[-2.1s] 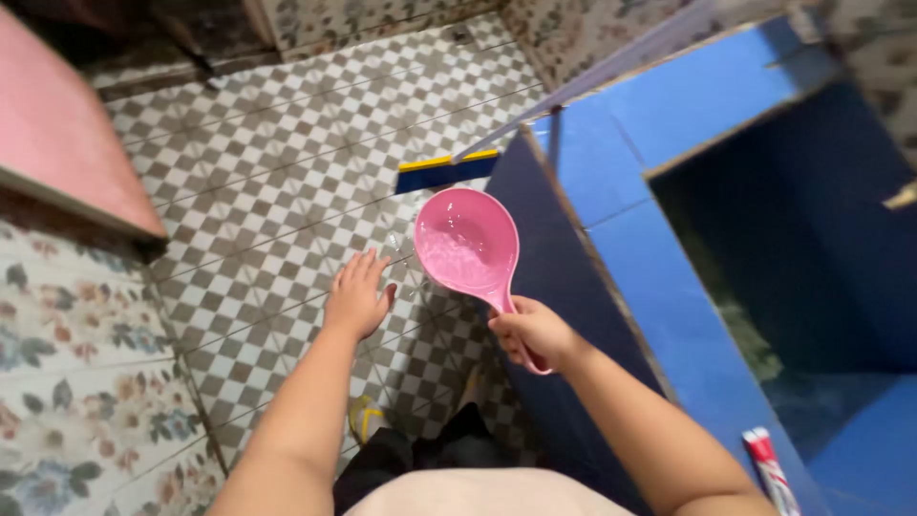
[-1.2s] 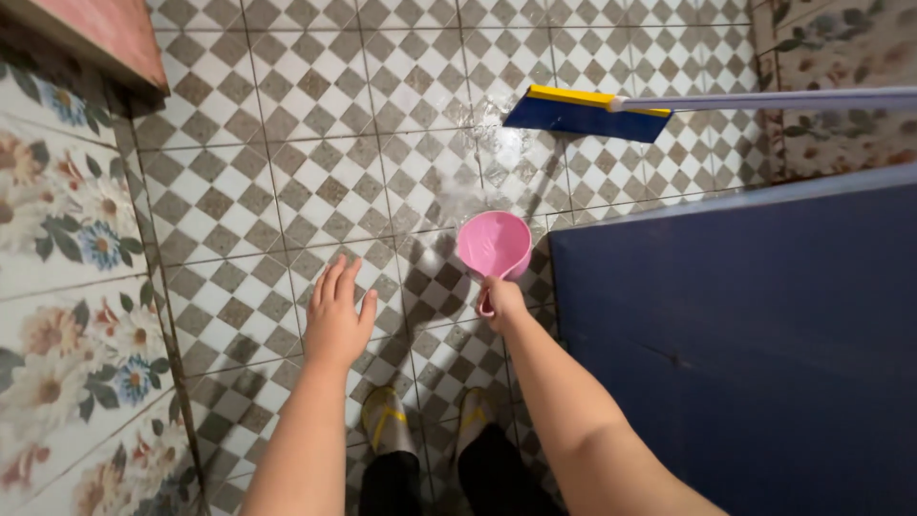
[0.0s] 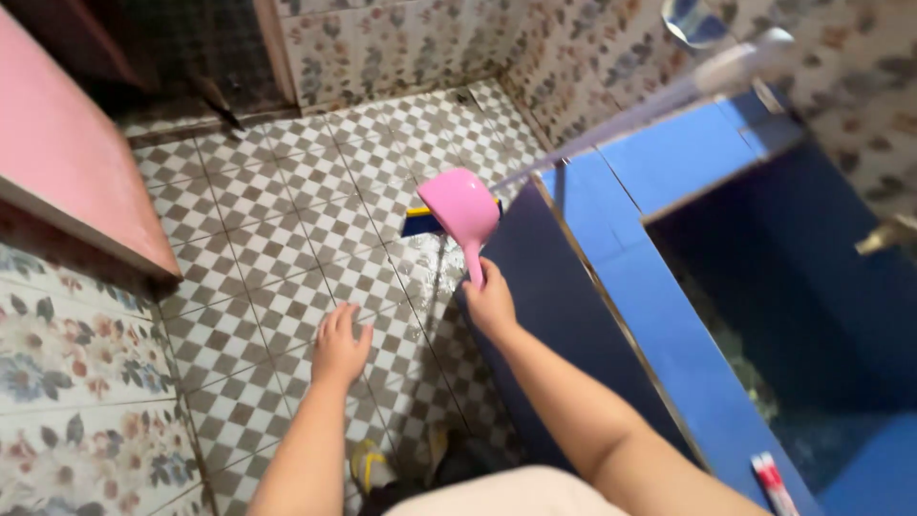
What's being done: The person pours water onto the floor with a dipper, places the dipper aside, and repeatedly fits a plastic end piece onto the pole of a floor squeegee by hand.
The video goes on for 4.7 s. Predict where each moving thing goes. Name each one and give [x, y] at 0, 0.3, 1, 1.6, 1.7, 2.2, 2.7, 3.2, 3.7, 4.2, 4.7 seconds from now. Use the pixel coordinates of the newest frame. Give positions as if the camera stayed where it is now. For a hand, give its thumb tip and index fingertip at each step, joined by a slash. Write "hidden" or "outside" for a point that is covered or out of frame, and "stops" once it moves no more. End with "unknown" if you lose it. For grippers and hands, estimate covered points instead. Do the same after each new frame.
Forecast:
pink plastic water dipper: [463, 211] [516, 212] [645, 210] [638, 196] [638, 196] [659, 206] stops
long-handled yellow and blue floor squeegee: [587, 140] [587, 140] [587, 140] [579, 143] [575, 146] [542, 172] [494, 235] [436, 247] [368, 230] [359, 186] [396, 110]
left hand: [368, 328]/[354, 304] [407, 307]/[396, 283] [521, 244]/[512, 218] [612, 162]/[600, 122] [600, 151]/[592, 132] [561, 178]/[559, 157] [519, 239]/[519, 218] [456, 265]/[457, 245] [391, 263]/[396, 241] [403, 206]/[407, 189] [422, 136]/[421, 127]
right hand: [466, 282]/[481, 259] [528, 290]/[531, 267] [667, 260]/[650, 256] [664, 238]/[644, 239] [669, 239]/[647, 240] [777, 212]/[788, 201] [582, 249]/[590, 175] [507, 288]/[510, 291] [410, 292]/[415, 292] [400, 224]/[426, 228] [411, 106]/[434, 104]

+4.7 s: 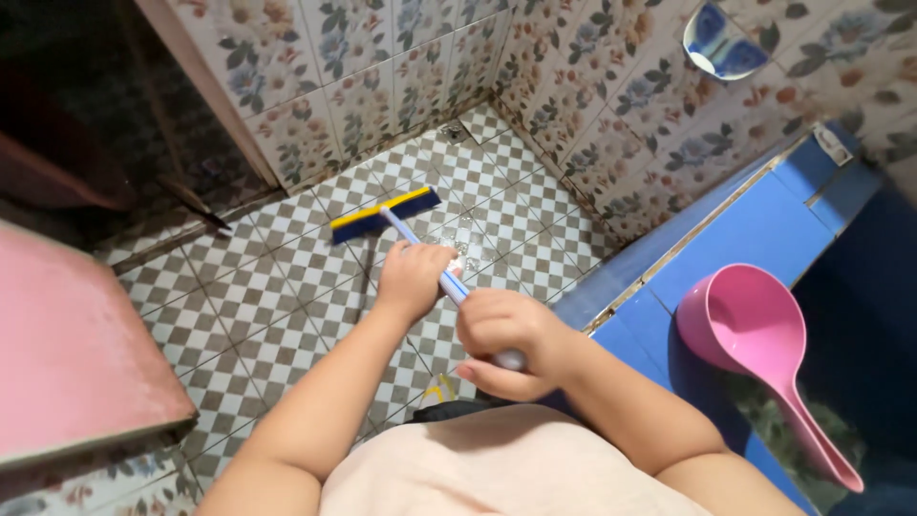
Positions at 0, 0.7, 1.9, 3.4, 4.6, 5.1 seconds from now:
long-handled yellow and blue floor squeegee: [427, 257] [443, 185] [469, 364] [435, 291] [417, 416] [294, 495]
left hand: [455, 268]/[453, 255] [471, 225]/[460, 218] [487, 439]/[477, 418] [458, 352]/[472, 337] [452, 447]/[454, 427] [361, 481]/[342, 471]
right hand: [464, 366]/[494, 362] [493, 229]/[502, 246] outside [578, 452]/[546, 460] outside outside

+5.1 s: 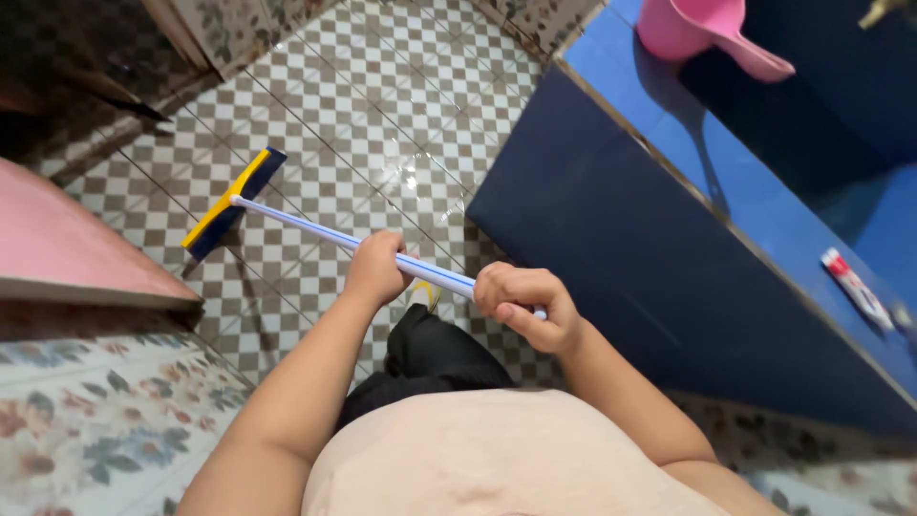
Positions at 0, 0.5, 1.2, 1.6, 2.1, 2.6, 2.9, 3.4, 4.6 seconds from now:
long-handled yellow and blue floor squeegee: [365, 248] [519, 378] [539, 293] [606, 342] [694, 445] [737, 441] [719, 424] [634, 351] [565, 303]
left hand: [415, 259]/[396, 257] [568, 372]/[546, 374] [542, 317]/[540, 289] [620, 340]/[600, 333] [708, 444]/[686, 439] [753, 452]/[724, 444] [727, 430]/[699, 426] [642, 374]/[632, 365] [587, 337]/[565, 335]
right hand: [498, 310]/[506, 322] outside [655, 427]/[662, 432] [881, 504]/[849, 494] outside outside outside outside [826, 508]/[819, 508]

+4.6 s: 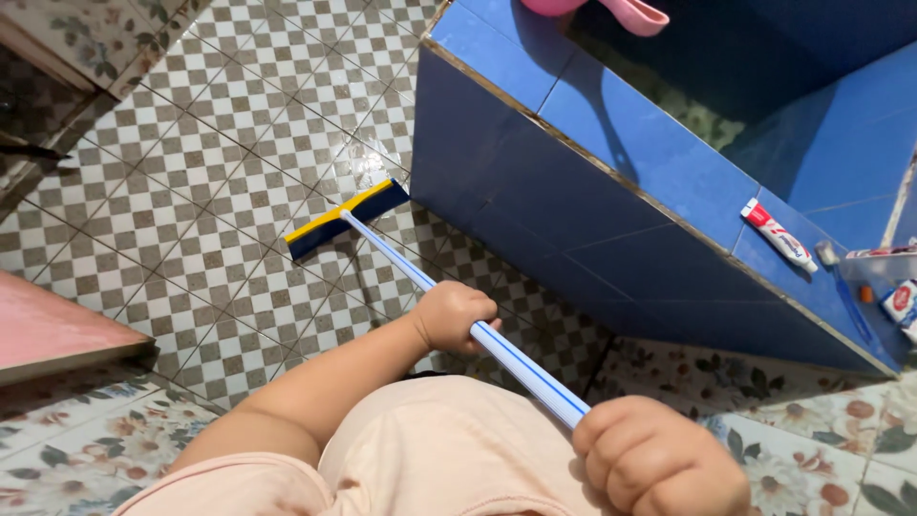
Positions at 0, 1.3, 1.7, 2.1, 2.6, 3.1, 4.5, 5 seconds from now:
long-handled yellow and blue floor squeegee: [449, 304] [423, 208] [401, 197] [356, 210] [324, 147] [292, 107] [214, 44] [158, 46]
left hand: [498, 324]/[477, 325] [474, 236]/[463, 233] [443, 240]/[447, 217] [428, 218]/[412, 220] [379, 171]/[369, 163] [361, 128]/[346, 120] [289, 77]/[278, 86] [242, 80]/[236, 87]
right hand: outside/[657, 508] [496, 341]/[516, 348] [480, 309]/[495, 317] [492, 270]/[512, 288] [433, 159]/[461, 170] [414, 8]/[440, 16] outside outside

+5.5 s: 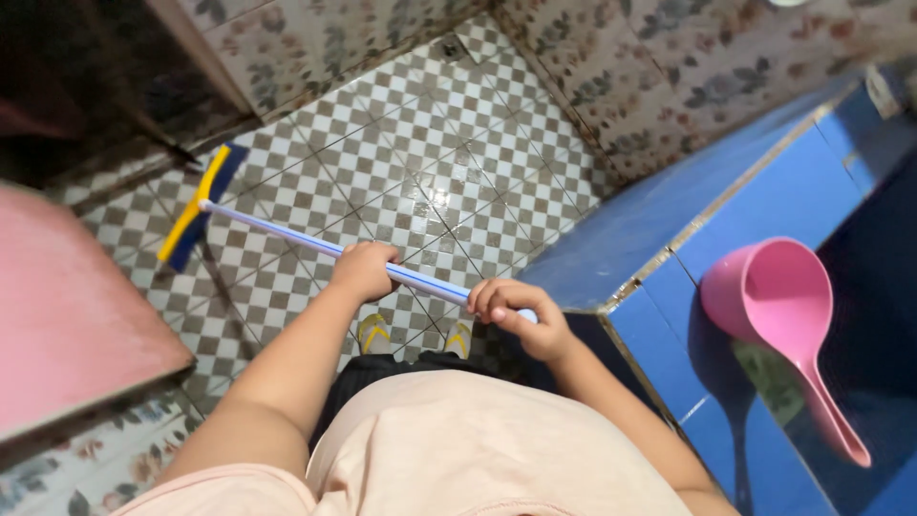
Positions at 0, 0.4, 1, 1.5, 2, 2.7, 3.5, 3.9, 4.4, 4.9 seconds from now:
long-handled yellow and blue floor squeegee: [355, 258] [459, 277] [552, 259] [522, 252] [394, 280] [349, 288] [552, 264] [565, 263] [514, 240] [540, 241]
left hand: [397, 278]/[394, 270] [483, 297]/[481, 286] [557, 291]/[545, 281] [531, 286]/[535, 273] [451, 276]/[436, 284] [402, 280]/[387, 286] [572, 292]/[558, 287] [589, 302]/[571, 288] [529, 263]/[519, 260] [563, 272]/[551, 258]
right hand: [494, 316]/[499, 328] [651, 378]/[634, 390] [641, 425]/[650, 427] [652, 409]/[658, 414] [564, 402]/[580, 393] [506, 342]/[520, 360] [658, 447]/[657, 449] [690, 464]/[689, 461] [583, 399]/[602, 404] [651, 416]/[656, 407]

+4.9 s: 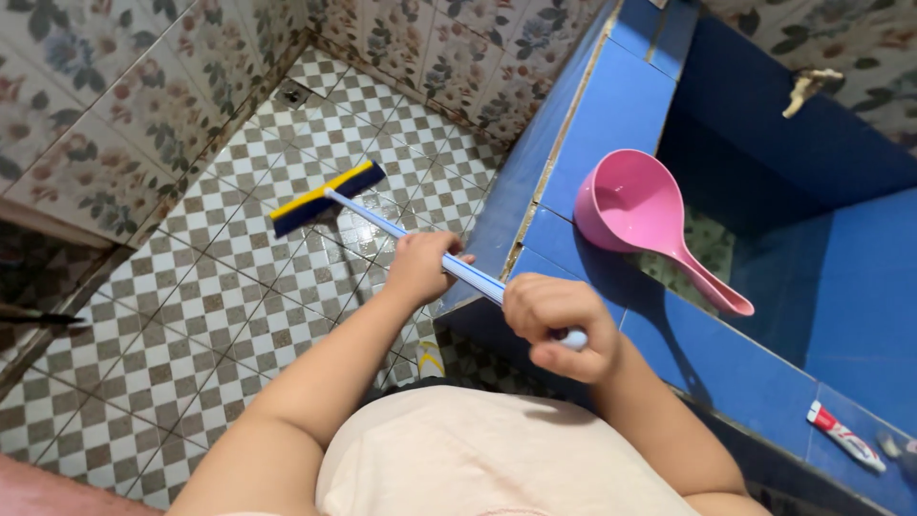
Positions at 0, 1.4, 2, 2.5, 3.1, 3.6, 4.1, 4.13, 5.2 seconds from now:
long-handled yellow and blue floor squeegee: [420, 247] [463, 270] [330, 304] [234, 291] [57, 319] outside [28, 194] [31, 188] outside
left hand: [471, 263]/[457, 255] [507, 299]/[509, 281] [385, 290]/[375, 274] [265, 288]/[252, 266] [240, 301]/[236, 269] [188, 259]/[181, 253] [201, 209]/[210, 192] [202, 202]/[210, 189] [157, 81]/[167, 70]
right hand: [537, 358]/[550, 347] [596, 374]/[601, 350] [479, 287]/[455, 266] [562, 62]/outside [84, 454]/outside outside outside outside outside

